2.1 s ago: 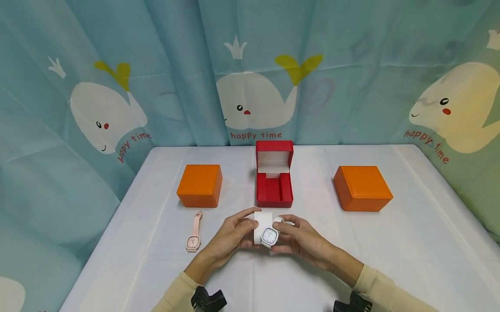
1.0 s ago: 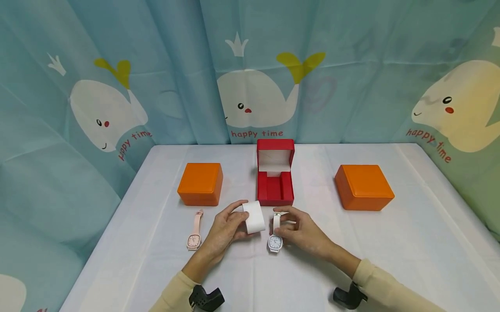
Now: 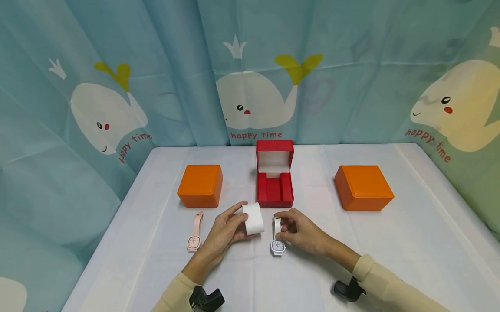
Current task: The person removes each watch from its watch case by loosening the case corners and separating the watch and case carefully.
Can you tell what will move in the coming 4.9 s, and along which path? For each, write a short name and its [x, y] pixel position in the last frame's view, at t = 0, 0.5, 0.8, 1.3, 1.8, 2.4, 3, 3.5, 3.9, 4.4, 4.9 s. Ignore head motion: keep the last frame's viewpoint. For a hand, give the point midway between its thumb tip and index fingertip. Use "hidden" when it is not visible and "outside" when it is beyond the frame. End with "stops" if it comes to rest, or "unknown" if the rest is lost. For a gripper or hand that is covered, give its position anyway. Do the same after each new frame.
white watch cushion: [253, 218] [253, 219] [258, 220] [260, 214] [258, 206] [266, 198] [269, 188] [271, 187] [272, 185] stops
left hand: [247, 210] [253, 221] [255, 221] [256, 213] [255, 207] [263, 199] [266, 188] [268, 186] [270, 185] stops
right hand: [275, 228] [278, 224] [284, 212] [289, 195] stops

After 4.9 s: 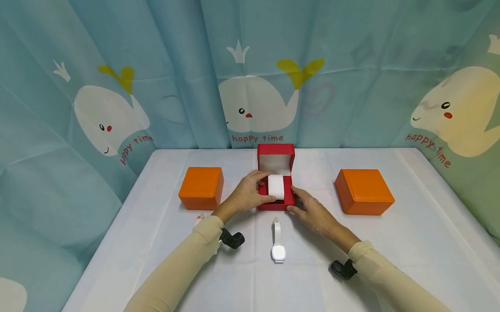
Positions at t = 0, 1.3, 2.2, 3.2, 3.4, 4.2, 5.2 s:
left hand: [273, 186] [273, 187] [264, 200] [264, 195] stops
right hand: [289, 198] [289, 198] [289, 163] [275, 152] [276, 154] [277, 166] [278, 191]

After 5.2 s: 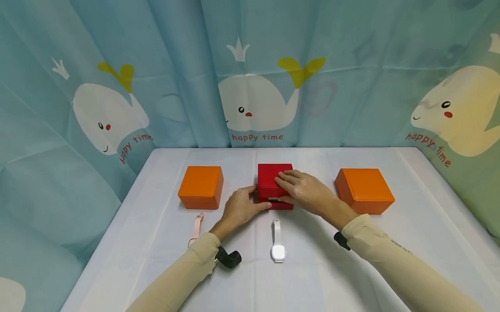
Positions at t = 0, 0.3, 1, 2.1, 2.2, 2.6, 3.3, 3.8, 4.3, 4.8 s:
right hand: [278, 190] [279, 195] [278, 196] [278, 197] [278, 196] [278, 196] [279, 198] [278, 197] [282, 195] [315, 188]

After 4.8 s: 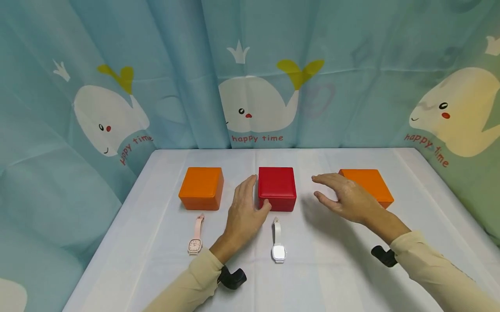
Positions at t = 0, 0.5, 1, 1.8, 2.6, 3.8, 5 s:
left hand: [263, 189] [295, 205] [331, 209] [354, 192] [357, 188] [358, 186] [358, 178]
right hand: [315, 189] [349, 171] [375, 172] [377, 193] [374, 199] [374, 200] [370, 204]

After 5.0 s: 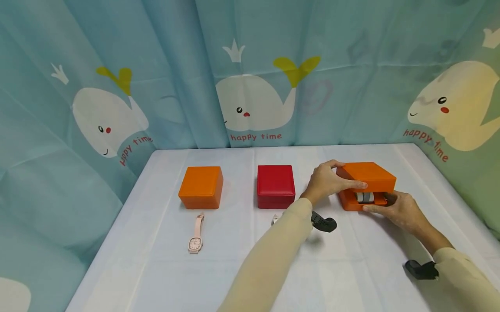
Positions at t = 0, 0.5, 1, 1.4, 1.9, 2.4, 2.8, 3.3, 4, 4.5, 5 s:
orange watch box: [366, 187] [366, 186] [364, 185] [364, 184] [363, 181] [362, 180] stops
left hand: [356, 175] [355, 169] [354, 165] [352, 158] [348, 153] [346, 156] [344, 157] [335, 168] [353, 205] [355, 216] [356, 216]
right hand: [369, 201] [371, 198] [371, 197] [371, 197] [371, 197] [371, 199] [370, 200] [372, 199] [361, 191] stops

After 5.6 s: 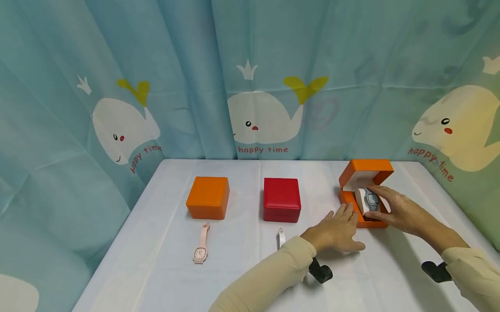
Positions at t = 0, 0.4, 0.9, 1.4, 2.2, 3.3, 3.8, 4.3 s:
blue-gray wristwatch: [373, 201] [377, 200] [367, 208] [366, 216] [356, 220] [353, 219] stops
white watch cushion: [366, 202] [370, 201] [360, 210] [358, 218] [352, 223] [348, 222] stops
left hand: [363, 230] [363, 223] [357, 209] [358, 218] [351, 225] [347, 224] stops
right hand: [369, 203] [372, 201] [360, 211] [360, 220] [352, 224] [349, 222] stops

